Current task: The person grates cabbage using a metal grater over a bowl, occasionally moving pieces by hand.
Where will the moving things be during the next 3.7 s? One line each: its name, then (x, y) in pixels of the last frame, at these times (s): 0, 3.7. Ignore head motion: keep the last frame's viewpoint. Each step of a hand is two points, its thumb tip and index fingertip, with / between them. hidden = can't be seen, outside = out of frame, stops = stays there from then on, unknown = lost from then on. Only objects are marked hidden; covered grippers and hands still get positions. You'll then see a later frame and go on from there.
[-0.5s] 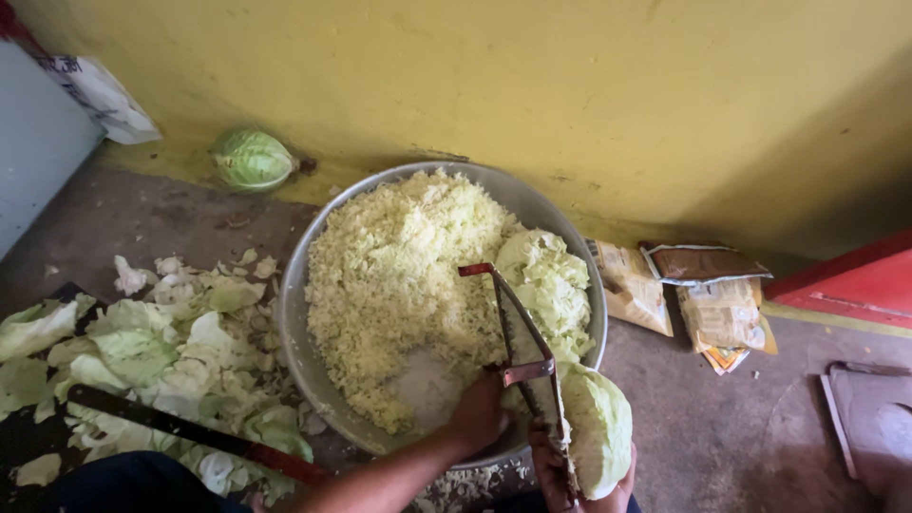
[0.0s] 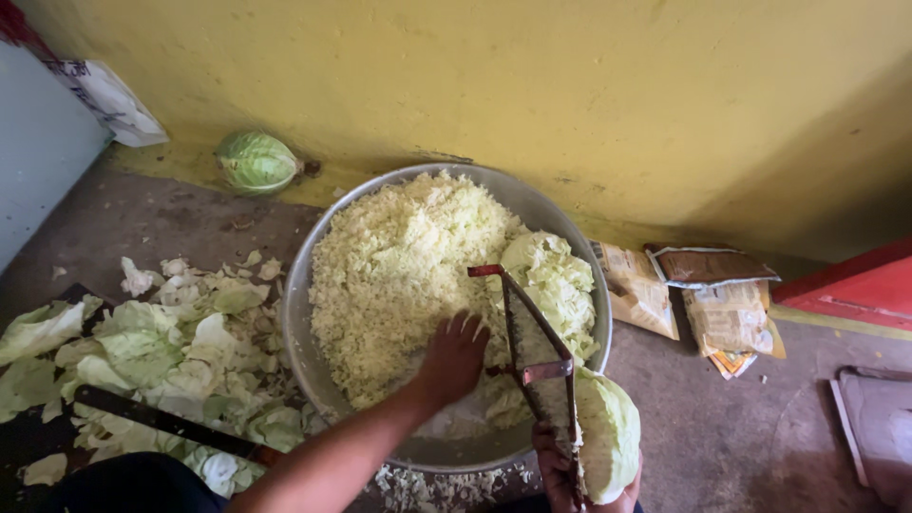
left hand: (475, 358)/(481, 337) (410, 248)/(414, 210)

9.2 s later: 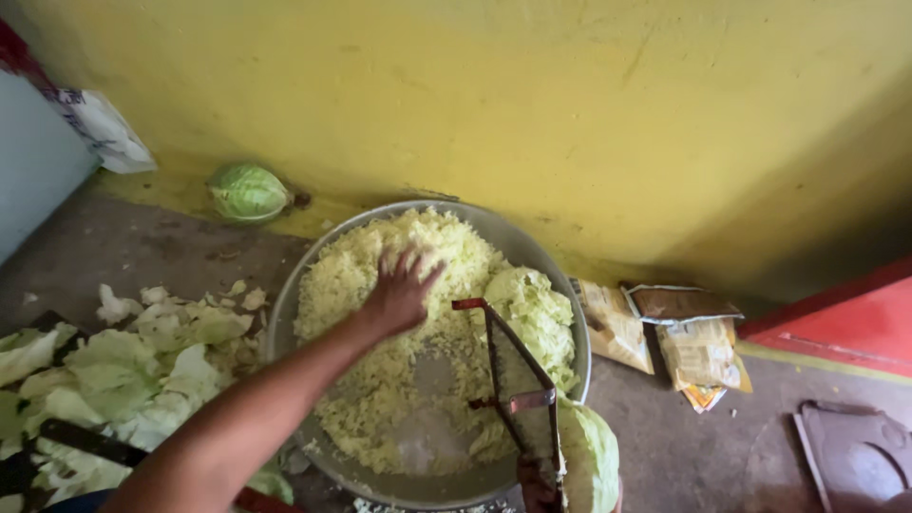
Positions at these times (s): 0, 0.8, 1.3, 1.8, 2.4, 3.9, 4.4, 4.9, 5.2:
red-framed metal grater: hidden hidden hidden (524, 396) (523, 397) (494, 400) (507, 396) (425, 430) (408, 421)
pale peeled cabbage piece: hidden hidden hidden (588, 463) (586, 459) (563, 451) (571, 454) (511, 447) (450, 432)
left hand: (412, 307)/(439, 269) (383, 471)/(388, 407) (383, 404)/(397, 358) (395, 365)/(408, 344) (429, 346)/(429, 335) (478, 462)/(484, 428) (372, 428)/(396, 404) (363, 395)/(370, 396) (355, 394)/(371, 403)

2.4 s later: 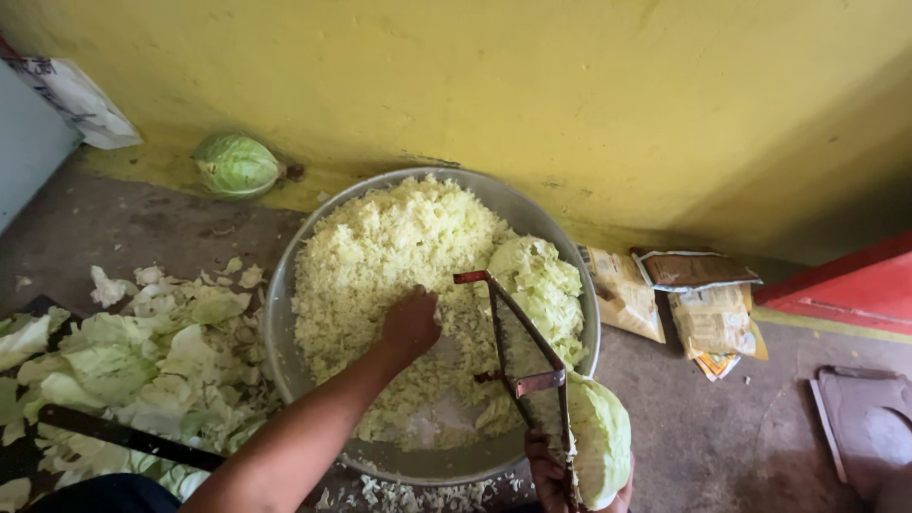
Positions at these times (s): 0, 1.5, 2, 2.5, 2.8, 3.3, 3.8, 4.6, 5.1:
red-framed metal grater: (532, 373) (501, 377) (514, 372) (429, 408) (413, 396) (424, 387) (427, 388) (425, 406) (419, 398)
pale peeled cabbage piece: (598, 437) (574, 428) (582, 432) (519, 424) (455, 411) (457, 400) (451, 408) (446, 421) (403, 387)
shredded cabbage: (392, 274) (391, 275) (389, 268) (390, 254) stops
left hand: (433, 320)/(433, 308) (486, 438)/(492, 403) (376, 405)/(400, 380) (364, 373)/(372, 373) (358, 371)/(375, 379) (383, 358)/(389, 370) (377, 359)/(358, 351) outside/(378, 397) (366, 499)/(371, 391)
right hand: (625, 438)/(570, 399) (610, 431)/(566, 398) (600, 426)/(562, 396) (558, 403)/(531, 386) (475, 396)/(469, 376) (467, 386)/(484, 362) (451, 412)/(487, 362) (436, 436)/(437, 389) (386, 409)/(394, 363)

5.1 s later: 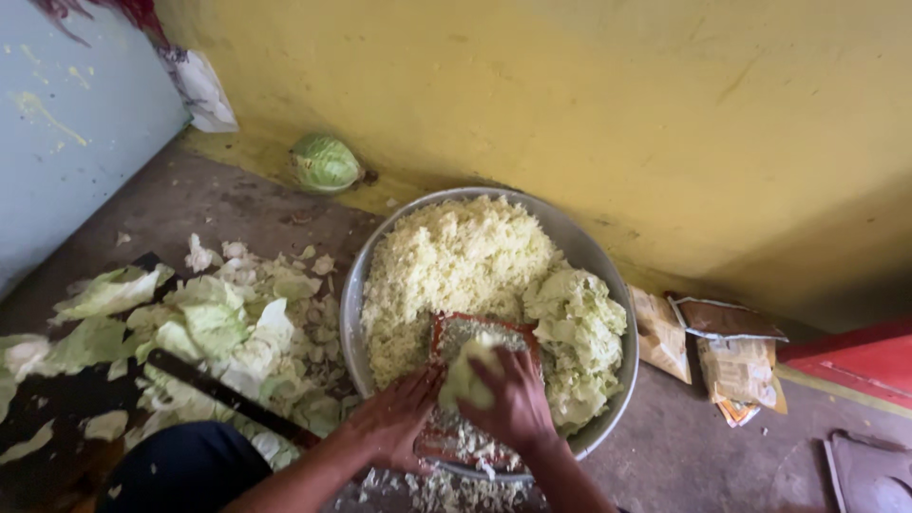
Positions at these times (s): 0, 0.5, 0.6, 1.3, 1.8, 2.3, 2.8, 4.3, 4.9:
pale peeled cabbage piece: (477, 376) (486, 443) (479, 439) (484, 414) (474, 314) (481, 336) (502, 397) (488, 322) (480, 339)
left hand: (428, 473)/(439, 379) (430, 482)/(432, 376) (430, 480)/(432, 377) (433, 475)/(432, 374) (433, 462)/(436, 356) (433, 481)/(434, 371) (433, 485)/(433, 376) (439, 469)/(439, 363) (436, 469)/(436, 368)
right hand: (460, 394)/(471, 355) (464, 478)/(471, 436) (463, 476)/(468, 445) (470, 451)/(483, 404) (468, 304)/(479, 297) (474, 370)/(482, 308) (481, 403)/(481, 380) (465, 330)/(476, 315) (460, 345)/(473, 332)

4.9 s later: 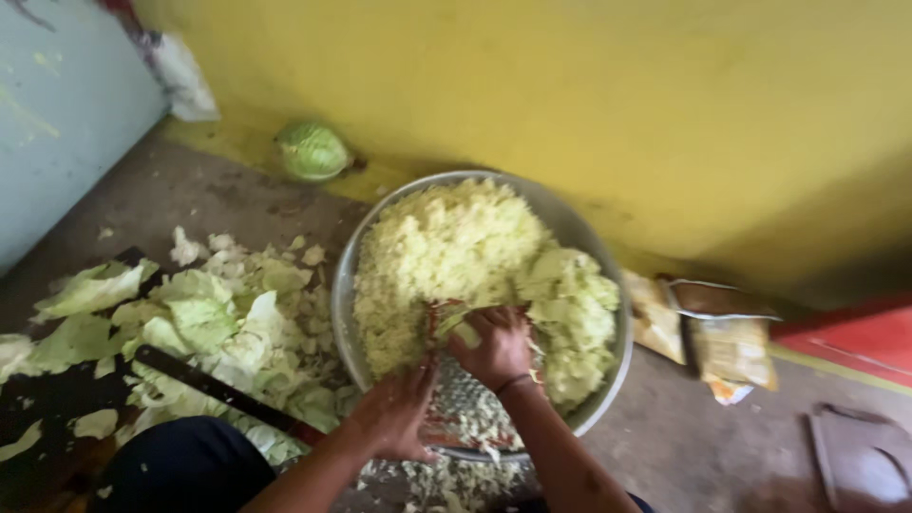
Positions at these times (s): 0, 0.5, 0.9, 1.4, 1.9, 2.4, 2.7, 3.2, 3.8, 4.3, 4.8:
red-framed metal grater: (476, 385) (474, 366) (478, 370) (473, 377) (474, 368) (483, 378) (482, 376) (477, 370) (480, 366) (478, 371) (476, 354)
pale peeled cabbage piece: (473, 328) (470, 336) (491, 355) (474, 304) (492, 327) (483, 325) (506, 316) (487, 390) (495, 358) (484, 295) (494, 318)
right hand: (454, 335)/(466, 322) (459, 347)/(468, 332) (477, 368)/(480, 356) (462, 300)/(469, 299) (474, 337)/(479, 328) (483, 360)/(486, 298) (520, 291)/(513, 282) (474, 401)/(492, 364) (482, 361)/(491, 327) (464, 304)/(478, 278) (469, 323)/(486, 298)

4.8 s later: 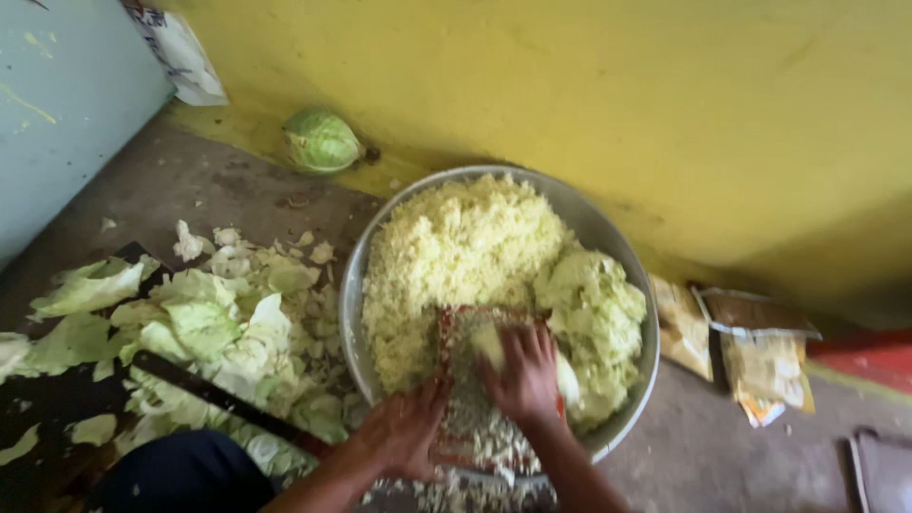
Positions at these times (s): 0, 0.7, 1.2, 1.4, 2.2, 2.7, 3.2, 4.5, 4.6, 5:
red-framed metal grater: (487, 388) (490, 387) (501, 391) (496, 379) (488, 408) (499, 413) (499, 406) (490, 395) (493, 397) (496, 387)
pale peeled cabbage piece: (510, 353) (505, 386) (518, 433) (512, 336) (495, 348) (502, 359) (539, 389) (504, 351) (505, 342) (510, 409)
left hand: (438, 488)/(438, 378) (439, 475)/(442, 376) (443, 492)/(443, 395) (444, 476)/(447, 372) (439, 489)/(444, 381) (442, 507)/(441, 391) (441, 507)/(443, 386) (440, 490)/(445, 379) stops
right hand: (482, 357)/(502, 330) (501, 352)/(504, 360) (509, 409)/(513, 416) (500, 313)/(507, 321) (489, 300)/(497, 310) (484, 372)/(509, 319) (553, 371)/(537, 345) (479, 356)/(488, 334) (480, 341)/(488, 319) (498, 420)/(499, 393)

